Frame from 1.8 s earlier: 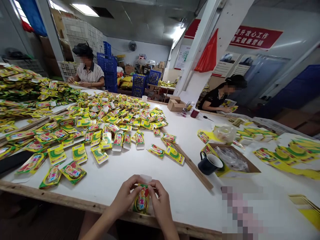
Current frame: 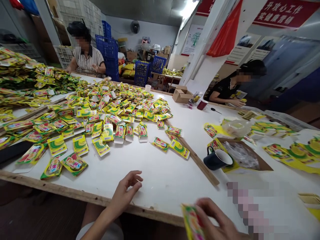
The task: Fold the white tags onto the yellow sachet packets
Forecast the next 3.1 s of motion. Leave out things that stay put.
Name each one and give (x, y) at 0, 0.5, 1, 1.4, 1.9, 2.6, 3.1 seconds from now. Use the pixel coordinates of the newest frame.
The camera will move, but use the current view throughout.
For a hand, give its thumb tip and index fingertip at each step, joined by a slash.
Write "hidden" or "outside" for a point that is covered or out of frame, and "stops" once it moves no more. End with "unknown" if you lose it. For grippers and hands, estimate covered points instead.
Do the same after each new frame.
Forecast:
yellow-green sachet packet: (161, 144) (159, 145) (145, 181) (143, 193) (143, 195) (143, 199) (144, 196)
left hand: (142, 183)/(143, 175) (142, 186)/(145, 185) (141, 177)/(137, 167) (143, 184)/(137, 171) (144, 185)/(145, 181) (145, 182)/(147, 181) (146, 179)/(146, 179)
right hand: (192, 209)/(191, 211) (161, 149)/(161, 145) (144, 188)/(150, 174) (149, 187)/(151, 176) (150, 190)/(151, 176) (151, 184)/(148, 182) (151, 179)/(149, 181)

